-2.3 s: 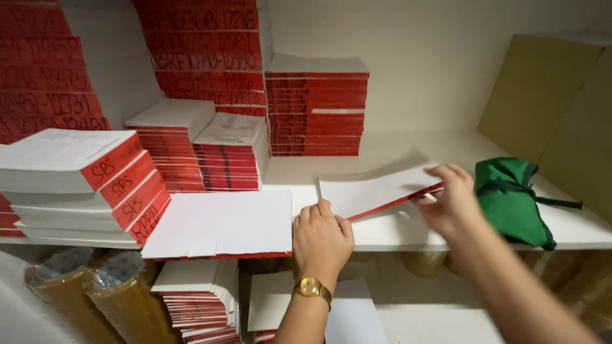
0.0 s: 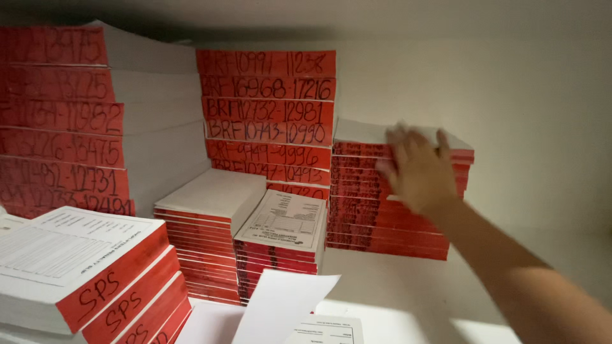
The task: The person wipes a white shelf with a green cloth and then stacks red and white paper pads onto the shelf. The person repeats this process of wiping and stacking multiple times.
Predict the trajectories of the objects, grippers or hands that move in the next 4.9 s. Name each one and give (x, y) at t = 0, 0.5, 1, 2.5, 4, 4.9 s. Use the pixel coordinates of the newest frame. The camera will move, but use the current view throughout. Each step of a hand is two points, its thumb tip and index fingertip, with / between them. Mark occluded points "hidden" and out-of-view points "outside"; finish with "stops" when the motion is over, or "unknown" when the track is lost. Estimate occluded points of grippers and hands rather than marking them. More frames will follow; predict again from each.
white paper pad with red spine: (273, 320) (273, 320) (273, 320) outside outside (454, 260)
right hand: (380, 162)/(387, 133) (490, 135)/(446, 148) (481, 189)/(507, 178) outside outside/(472, 301) outside

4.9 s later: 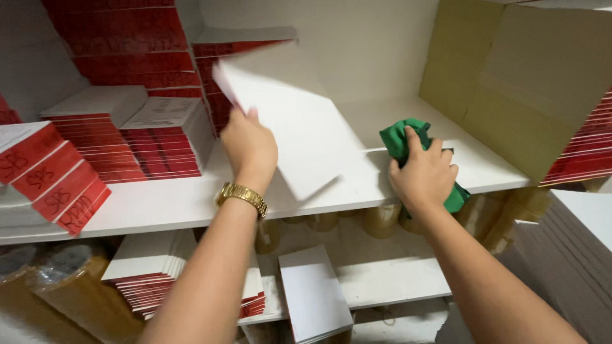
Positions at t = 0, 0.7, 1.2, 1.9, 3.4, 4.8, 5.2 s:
green cloth: (421, 162) (277, 169) (294, 147) (393, 161) (379, 142) stops
white paper pad with red spine: (287, 119) (289, 179) (287, 185) (290, 180) (272, 117) (251, 32) (248, 27)
left hand: (250, 113)/(249, 119) (265, 178)/(262, 176) (261, 179)/(254, 184) (261, 182)/(253, 187) (240, 125)/(243, 134) (257, 118)/(266, 135) (263, 122)/(266, 139)
right hand: (395, 162)/(409, 134) (249, 171)/(248, 144) (261, 143)/(280, 138) (360, 154)/(368, 129) (294, 97)/(295, 95) (241, 46)/(229, 30) (212, 44)/(225, 30)

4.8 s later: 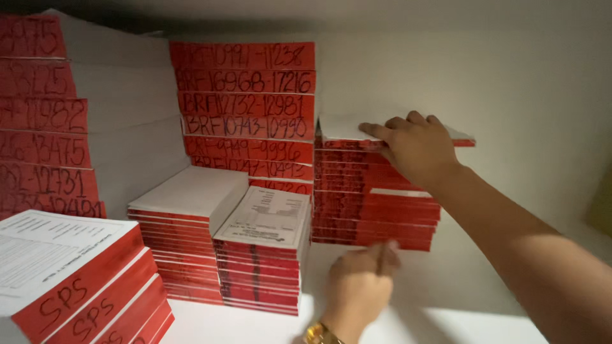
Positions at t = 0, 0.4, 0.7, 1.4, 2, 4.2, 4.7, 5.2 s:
green cloth: (568, 305) (568, 305) (568, 305) (568, 305) (568, 305) hidden hidden outside
left hand: (392, 245)/(396, 267) (403, 255)/(398, 275) (403, 254)/(391, 277) (395, 250)/(386, 272) (383, 251)/(379, 272) outside outside unknown
right hand: (377, 147)/(365, 127) (341, 141)/(353, 125) (347, 142)/(359, 124) (343, 199)/(357, 150) (337, 222)/(342, 171) unknown

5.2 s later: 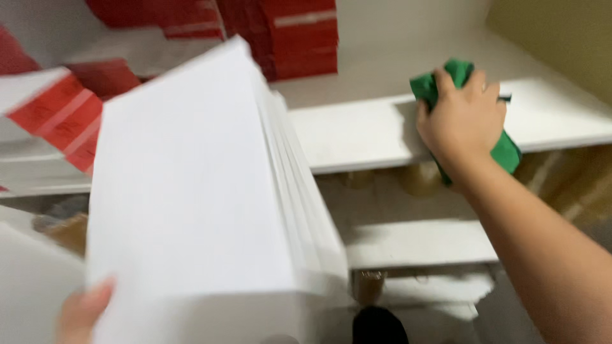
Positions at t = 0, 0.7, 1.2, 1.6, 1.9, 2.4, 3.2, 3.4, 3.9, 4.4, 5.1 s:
green cloth: (464, 119) (470, 132) (466, 128) (495, 77) (491, 89) (422, 101) (416, 117) (356, 129) (515, 122) (453, 124) (500, 114)
small stack of red and white paper pads: (309, 251) (223, 144) (215, 152) (215, 152) (215, 152) (184, 158) (193, 160) stops
white paper pad with red spine: hidden hidden (243, 133) (375, 132) (402, 132) (393, 133) (392, 133) (405, 129) (391, 127) (347, 141) (349, 94)
right hand: (422, 105)/(438, 76) (423, 114)/(439, 85) (424, 111)/(441, 84) (465, 55)/(476, 14) (461, 66)/(469, 26) (393, 90)/(395, 56) (383, 105)/(390, 86) (324, 116)/(327, 95) (477, 98)/(496, 79) (425, 104)/(433, 84) (479, 95)/(512, 69)

